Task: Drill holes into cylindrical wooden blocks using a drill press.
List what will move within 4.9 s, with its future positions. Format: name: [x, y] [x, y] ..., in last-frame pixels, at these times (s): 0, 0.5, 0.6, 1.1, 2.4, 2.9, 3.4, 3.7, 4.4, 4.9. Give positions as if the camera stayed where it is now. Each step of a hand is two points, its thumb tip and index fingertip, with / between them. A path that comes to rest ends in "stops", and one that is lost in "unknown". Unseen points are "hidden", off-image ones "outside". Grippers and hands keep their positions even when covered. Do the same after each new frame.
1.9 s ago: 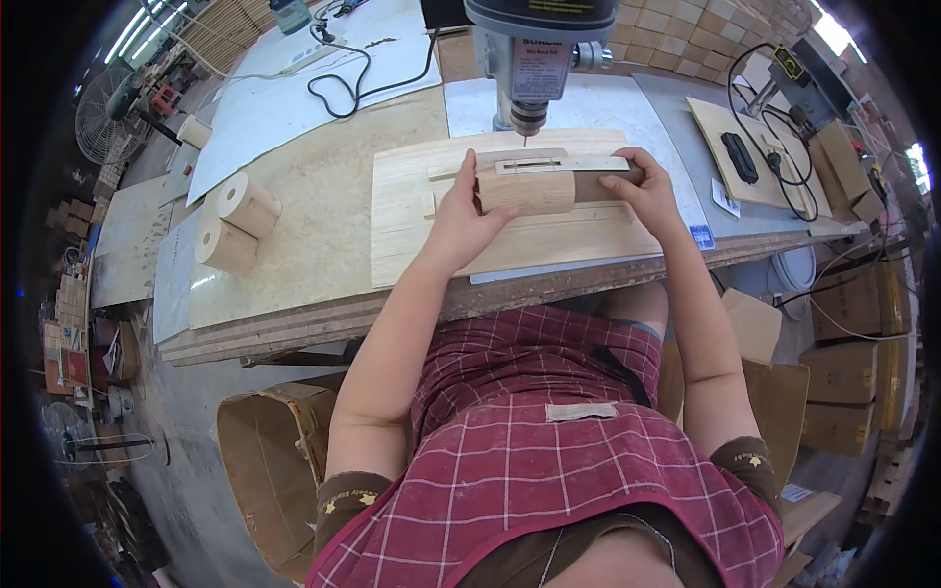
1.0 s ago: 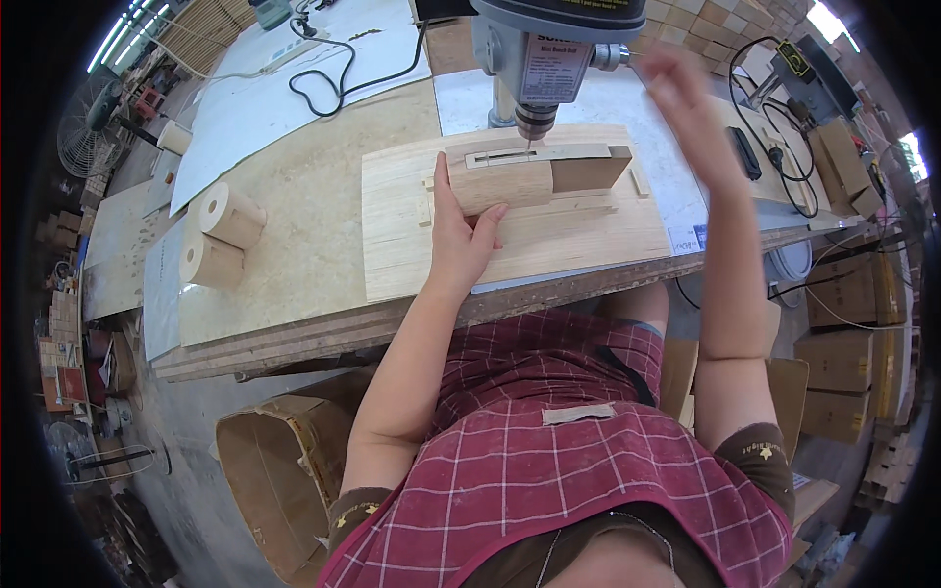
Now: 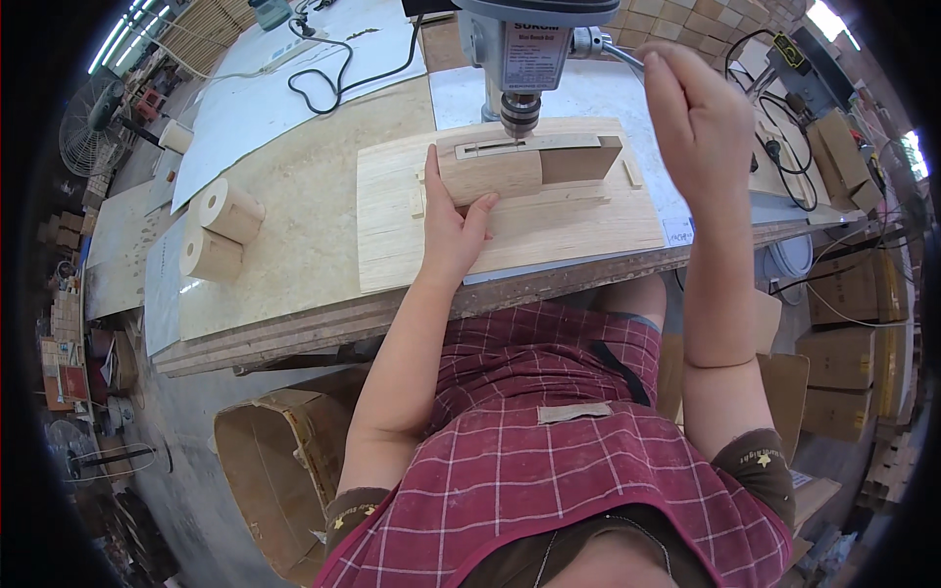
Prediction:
grooved wooden cylinder block: [491, 172] [490, 170] [490, 170] [503, 169] [529, 163] [527, 162] [527, 163] [527, 165] [398, 214] [266, 262]
slotted drilling jig: [565, 153] [564, 153] [564, 153] [577, 154] [588, 155] [585, 151] [598, 151] [597, 152] [598, 187] [593, 186]
drill press feed lever with red knob: [628, 59] [615, 82] [615, 87] [632, 23] [617, 84] [611, 87] [615, 10] [608, 11] hidden hidden
right hand: [647, 63]/[647, 57] [619, 123]/[613, 111] [615, 125]/[611, 115] outside [622, 124]/[618, 121] [606, 134]/[604, 133] outside outside [626, 183]/[624, 162] [625, 186]/[623, 159]

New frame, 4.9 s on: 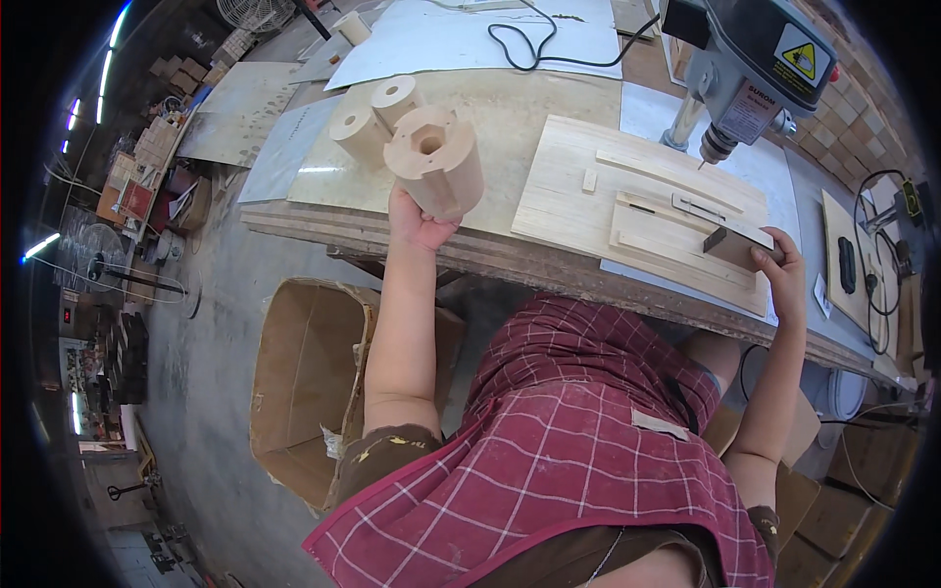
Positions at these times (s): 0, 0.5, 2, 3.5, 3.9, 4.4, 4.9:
grooved wooden cylinder block: [437, 162] [433, 174] [397, 140] stops
grooved wooden cylinder block: hidden hidden hidden hidden [709, 463] [805, 394] [648, 263]
left hand: [410, 156]/[439, 153] [411, 146]/[407, 131] [617, 263]/[622, 223] [600, 239]/[608, 219] [618, 251]/[621, 225] [654, 294]/[657, 247] [633, 308]/[599, 207]
right hand: [753, 253]/[759, 229] [749, 261]/[767, 230] [839, 420]/[844, 421] [642, 442]/[650, 436] [701, 468]/[716, 469] [803, 440]/[822, 408] [682, 289]/[678, 265]

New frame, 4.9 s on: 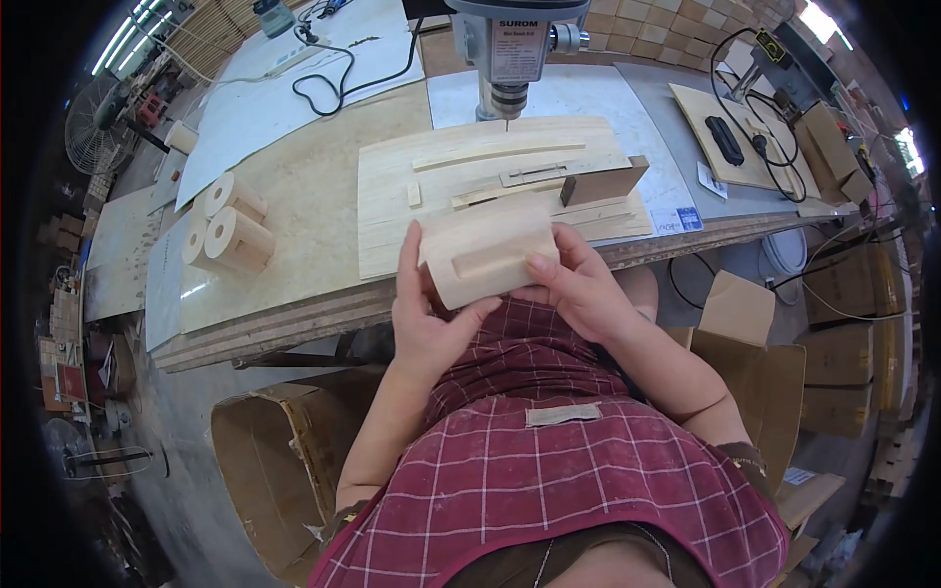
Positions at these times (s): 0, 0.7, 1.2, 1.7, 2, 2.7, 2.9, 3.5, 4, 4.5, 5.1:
grooved wooden cylinder block: [488, 250] [463, 212] [507, 199] [498, 156] [488, 159] [486, 165] [486, 166] [484, 163] [481, 162] [486, 163] [515, 157]
slotted drilling jig: [593, 179] [587, 181] [575, 184] [566, 147] [557, 149] [554, 149] [554, 150] [553, 149] [552, 148] [556, 149] [581, 147]
drill press feed lever with red knob: hidden hidden hidden hidden hidden hidden hidden [599, 55] [593, 80] [608, 40] [601, 46]
left hand: [496, 299]/[414, 223] [463, 243]/[405, 189] [502, 231]/[445, 165] [492, 186]/[441, 133] [492, 190]/[433, 140] [490, 191]/[427, 142] [489, 190]/[427, 142] [487, 189]/[426, 141] [488, 192]/[427, 145] [493, 192]/[432, 146] [518, 186]/[459, 140]
right hand: [533, 258]/[524, 235] [604, 184]/[609, 159] [592, 193]/[595, 160] [578, 158]/[589, 128] [568, 161]/[581, 128] outside outside [618, 67]/[610, 53] [588, 118]/[586, 111] [634, 10]/[637, 27] [632, 21]/[644, 57]

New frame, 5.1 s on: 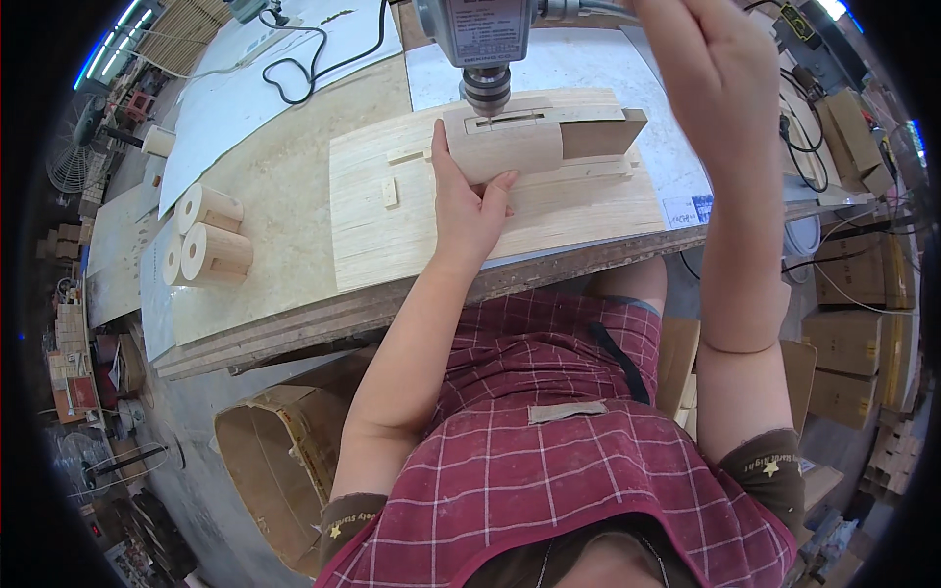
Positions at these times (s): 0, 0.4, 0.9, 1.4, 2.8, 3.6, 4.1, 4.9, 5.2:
grooved wooden cylinder block: [504, 143] [504, 142] [505, 143] [506, 145] [393, 224] [478, 202] [489, 147] [467, 154] [469, 153]
slotted drilling jig: [584, 128] [582, 129] [584, 128] [585, 127] [577, 191] [571, 183] [568, 127] [550, 131] [550, 130]
drill press feed lever with red knob: [609, 10] [603, 44] [595, 57] outside hidden hidden hidden hidden outside
right hand: outside/[671, 30] [608, 87]/[610, 93] [584, 110]/[586, 109] outside [633, 196]/[633, 169] [602, 190]/[608, 165] [579, 144]/[588, 105] unknown

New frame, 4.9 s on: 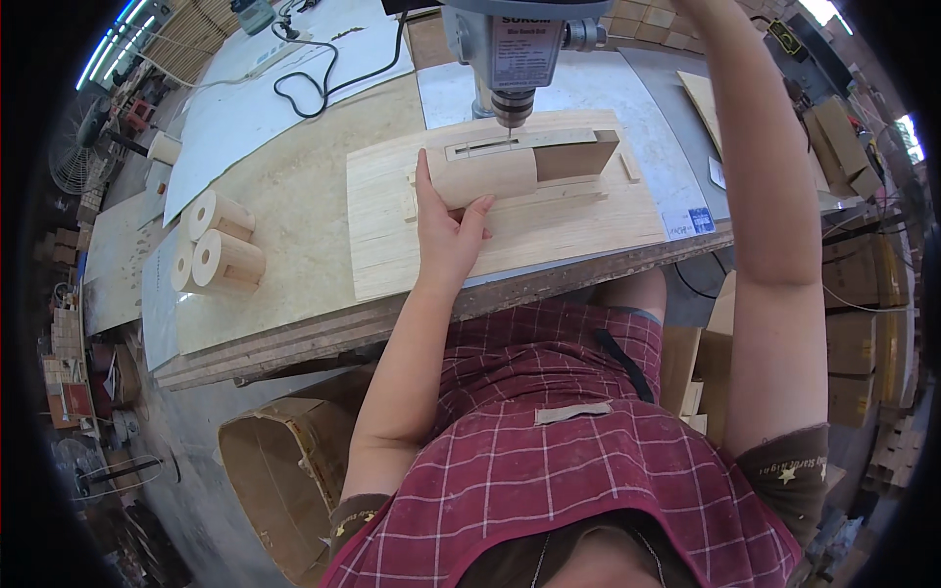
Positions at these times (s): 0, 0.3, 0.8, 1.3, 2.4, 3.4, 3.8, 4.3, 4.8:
grooved wooden cylinder block: [482, 171] [484, 170] [481, 169] [480, 169] [518, 164] [518, 164] [519, 165] [513, 186] [390, 258]
slotted drilling jig: [559, 150] [559, 149] [558, 149] [557, 150] [590, 148] [591, 148] [591, 148] [588, 167] [574, 204]
drill press feed lever with red knob: hidden [610, 12] [613, 57] [607, 79] [620, 53] [624, 24] hidden hidden hidden
left hand: [488, 201]/[422, 154] [487, 202]/[422, 154] [486, 200]/[419, 154] [486, 200]/[419, 153] [520, 194]/[454, 146] [519, 194]/[457, 146] [512, 199]/[456, 146] [492, 224]/[440, 151] [345, 237]/[325, 219]
right hand: outside outside [631, 96]/[624, 81] [605, 124]/[603, 115] [641, 70]/[642, 80] [609, 23]/[631, 24] outside [611, 172]/[611, 150] [612, 211]/[612, 186]

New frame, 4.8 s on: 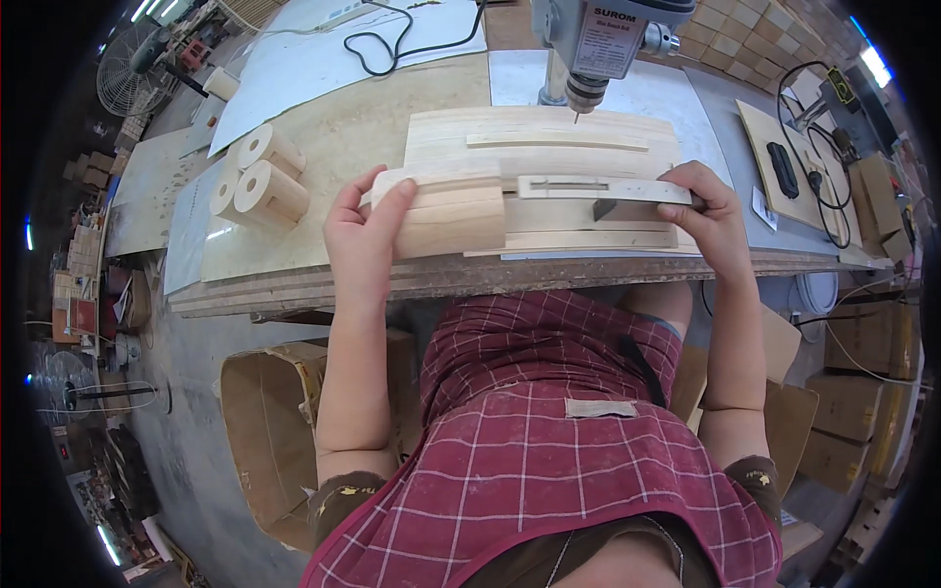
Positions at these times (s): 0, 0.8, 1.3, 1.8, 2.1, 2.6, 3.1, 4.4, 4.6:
grooved wooden cylinder block: [441, 213] [574, 160] [544, 153] [543, 153] [542, 151] [528, 150] [524, 149] [559, 148] [549, 146]
slotted drilling jig: [625, 198] [639, 161] [612, 147] [618, 147] [618, 145] [590, 149] [579, 143] [569, 128] [558, 126]
drill press feed lever with red knob: hidden hidden hidden hidden [680, 22] [694, 58] [661, 84] [694, 59] [682, 74]
left hand: [403, 183]/[384, 165] [556, 177]/[516, 126] [543, 173]/[487, 124] [540, 172]/[487, 124] [540, 171]/[487, 123] [528, 171]/[484, 124] [522, 169]/[479, 125] [558, 176]/[513, 121] [556, 174]/[514, 121]
right hand: [659, 212]/[663, 189] [652, 169]/[656, 149] [626, 153]/[632, 129] outside outside [692, 84]/[698, 96] [654, 130]/[657, 111] [688, 86]/[693, 93] [669, 113]/[675, 120]

